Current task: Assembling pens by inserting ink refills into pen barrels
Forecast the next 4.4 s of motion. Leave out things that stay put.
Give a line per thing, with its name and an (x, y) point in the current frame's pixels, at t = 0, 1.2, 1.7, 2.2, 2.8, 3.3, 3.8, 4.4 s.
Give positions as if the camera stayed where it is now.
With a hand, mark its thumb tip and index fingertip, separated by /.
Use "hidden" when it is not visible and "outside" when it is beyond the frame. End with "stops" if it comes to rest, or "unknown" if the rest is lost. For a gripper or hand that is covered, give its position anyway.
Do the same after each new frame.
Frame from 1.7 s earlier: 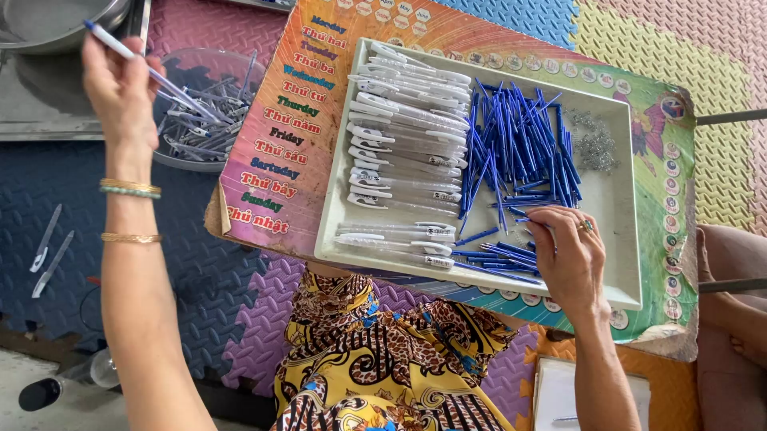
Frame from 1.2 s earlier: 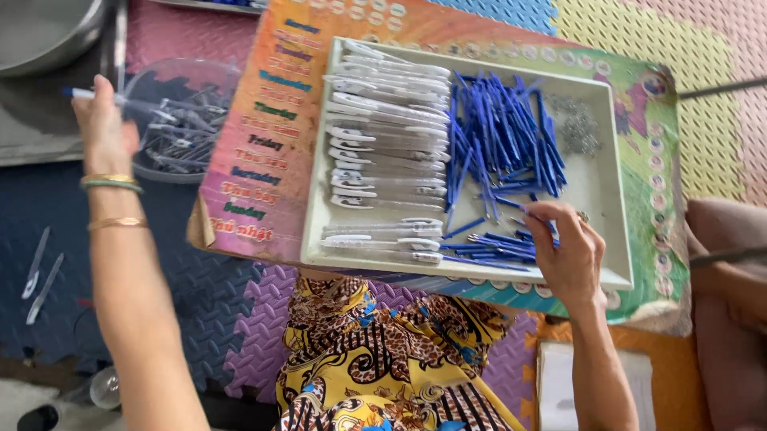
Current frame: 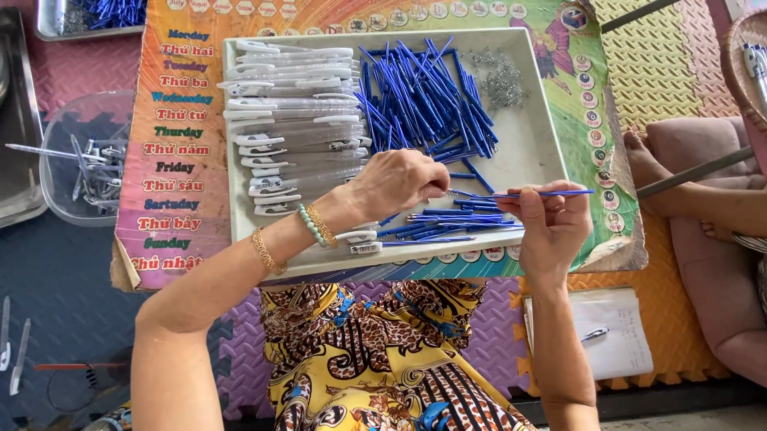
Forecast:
thin blue ink refill: (530, 194) (520, 195) (478, 201) (482, 183) (443, 153) (440, 157) hidden hidden
clear pen barrel with white clip: hidden hidden hidden (301, 135) (308, 148) (336, 174) (355, 170) (359, 182)
blue plastic plunger tube: hidden hidden hidden hidden hidden hidden (447, 170) (416, 182)
small metal spring: (458, 193) (454, 193) (428, 197) (433, 183) (390, 151) hidden hidden hidden
left hand: (440, 192)/(435, 192) (441, 199)/(441, 199) (409, 189)/(409, 173) (320, 140)/(317, 126) (326, 155)/(335, 143) (353, 174)/(367, 162) (370, 181)/(377, 152) (396, 193)/(397, 183)
right hand: (529, 190)/(543, 191) (521, 192)/(534, 193) (479, 199)/(492, 197) (483, 181)/(496, 179) (439, 148)/(452, 148) (423, 157)/(437, 151) (463, 178)/(456, 164) (419, 188)/(425, 166)

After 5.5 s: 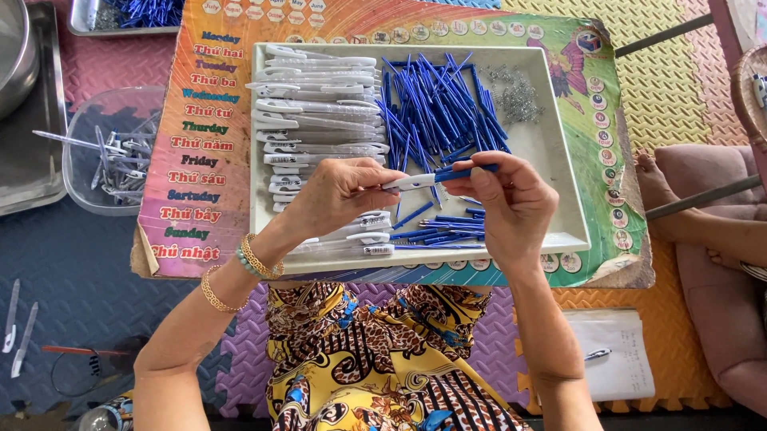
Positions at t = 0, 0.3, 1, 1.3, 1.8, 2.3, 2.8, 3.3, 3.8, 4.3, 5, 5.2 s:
clear pen barrel with white clip: (374, 188) (376, 191) (376, 191) (373, 188) (190, 131) (79, 199) hidden hidden hidden hidden hidden hidden
blue plastic plunger tube: (465, 172) (461, 179) (454, 177) (450, 176) hidden hidden hidden hidden hidden hidden hidden hidden
thin blue ink refill: hidden hidden hidden hidden hidden hidden hidden hidden (435, 170) (486, 168) (544, 182) (548, 181)
left hand: (396, 199)/(405, 178) (398, 201)/(407, 182) (398, 201)/(406, 181) (395, 199)/(404, 177) (213, 155)/(203, 122) (58, 187)/(53, 185) (80, 108)/(52, 82) (391, 169)/(401, 159) (426, 178)/(432, 166) (440, 176)/(449, 167) (471, 188)/(468, 186) (476, 184)/(478, 185)
right hand: (480, 170)/(477, 158) (467, 179)/(467, 171) (454, 181)/(469, 165) (456, 192)/(467, 157) (490, 172)/(486, 150) (492, 181)/(487, 171) (439, 181)/(440, 173) (428, 176)/(428, 154) (440, 181)/(439, 166) (480, 169)/(475, 163) (518, 186)/(531, 182) (520, 184)/(534, 181)

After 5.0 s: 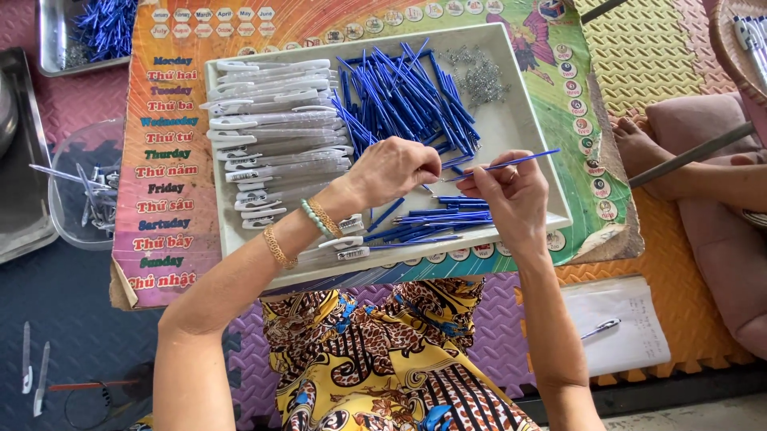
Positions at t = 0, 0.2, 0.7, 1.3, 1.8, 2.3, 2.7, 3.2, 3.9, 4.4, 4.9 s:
thin blue ink refill: (503, 164) (506, 163) (473, 171) (452, 169) (450, 172) (446, 191) (436, 204) (441, 157) hidden hidden hidden
clear pen barrel with white clip: hidden hidden hidden hidden hidden (305, 140) (341, 160) (348, 186) (337, 177) (358, 179) (347, 184)
blue plastic plunger tube: hidden hidden hidden hidden hidden hidden hidden hidden (432, 142) (413, 167) (452, 154)
small metal spring: (445, 178) (447, 176) (423, 169) (401, 174) (398, 178) (382, 179) hidden hidden hidden hidden hidden
left hand: (436, 179)/(433, 177) (437, 175)/(439, 176) (416, 177)/(416, 160) (294, 183)/(290, 161) (291, 165)/(287, 155) (287, 127)/(283, 117) (315, 143)/(317, 139) (373, 187)/(375, 169) (359, 179)/(362, 159) (391, 189)/(393, 180) (369, 189)/(377, 167)
right hand: (478, 172)/(491, 166) (478, 170)/(492, 165) (442, 171)/(454, 167) (420, 173)/(431, 168) (416, 176)/(428, 172) (408, 187)/(424, 184) (388, 190)/(405, 187) (398, 176)/(403, 163) (440, 154)/(442, 147) (418, 181)/(405, 168) (475, 155)/(469, 146)

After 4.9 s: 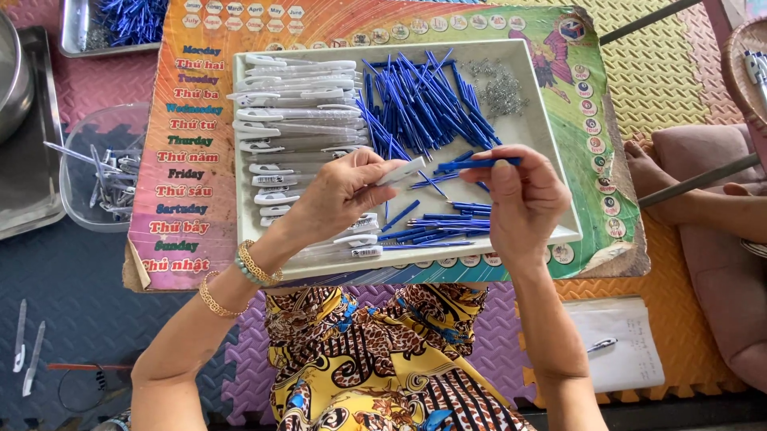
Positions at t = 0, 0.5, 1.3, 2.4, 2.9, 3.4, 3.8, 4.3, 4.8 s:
clear pen barrel with white clip: (372, 184) (369, 187) (373, 188) (87, 224) hidden hidden hidden hidden hidden
blue plastic plunger tube: (479, 163) (459, 170) (451, 173) hidden hidden hidden hidden hidden hidden
thin blue ink refill: hidden hidden hidden hidden hidden (397, 163) (447, 156) (476, 208) (475, 210)
left hand: (393, 191)/(402, 170) (396, 196)/(403, 175) (396, 200)/(402, 178) (74, 203)/(68, 208) (40, 138)/outside (375, 238)/(377, 237) (387, 234)/(386, 236) (395, 233)/(394, 233) (397, 229)/(389, 229)
right hand: (503, 165)/(497, 156) (469, 171)/(463, 161) (454, 178)/(464, 160) (477, 176)/(477, 165) (411, 193)/(408, 182) (403, 185)/(398, 150) (442, 180)/(444, 157) (453, 218)/(456, 211) (454, 216)/(459, 211)

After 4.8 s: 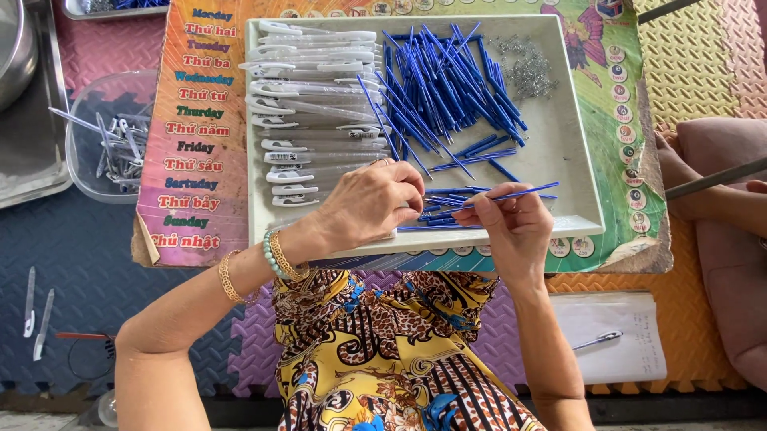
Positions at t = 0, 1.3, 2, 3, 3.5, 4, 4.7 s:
thin blue ink refill: (503, 198) (507, 211) (489, 215) (444, 227) hidden hidden hidden
clear pen barrel with white clip: hidden hidden hidden (371, 233) (367, 202) (369, 187) (379, 184)
blue plastic plunger tube: hidden hidden hidden hidden (476, 150) (497, 138) (469, 169)
left hand: (417, 214)/(409, 214) (420, 210)/(411, 210) (424, 217)/(414, 216) (383, 235)/(394, 220) (376, 194)/(393, 165) (386, 191)/(398, 159) (413, 192)/(420, 185)
right hand: (480, 203)/(486, 198) (494, 205)/(500, 206) (465, 211)/(468, 209) (402, 231)/(402, 218) (493, 145)/(485, 139) (489, 141)/(492, 132) (477, 173)/(469, 164)

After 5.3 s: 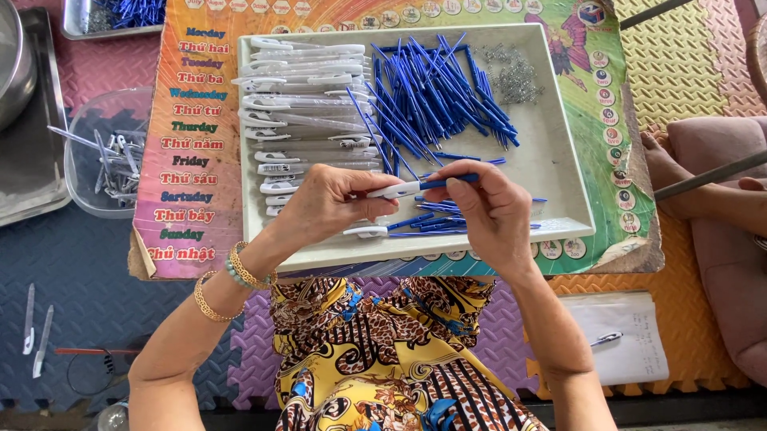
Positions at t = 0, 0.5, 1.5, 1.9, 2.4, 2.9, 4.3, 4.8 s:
blue plastic plunger tube: (448, 182) (442, 188) (432, 180) (445, 187) (443, 185) (446, 183) (452, 177) (432, 181)
left hand: (393, 213)/(400, 185) (391, 216)/(401, 189) (396, 205)/(404, 181) (411, 211)/(421, 184) (410, 211)/(420, 183) (412, 205)/(420, 178) (404, 207)/(411, 182) (401, 207)/(409, 180)
right hand: (449, 183)/(439, 176) (440, 188)/(432, 184) (439, 188)/(434, 176) (446, 186)/(452, 181) (446, 182)/(451, 180) (441, 182)/(451, 180) (450, 174)/(461, 163) (441, 201)/(427, 167)

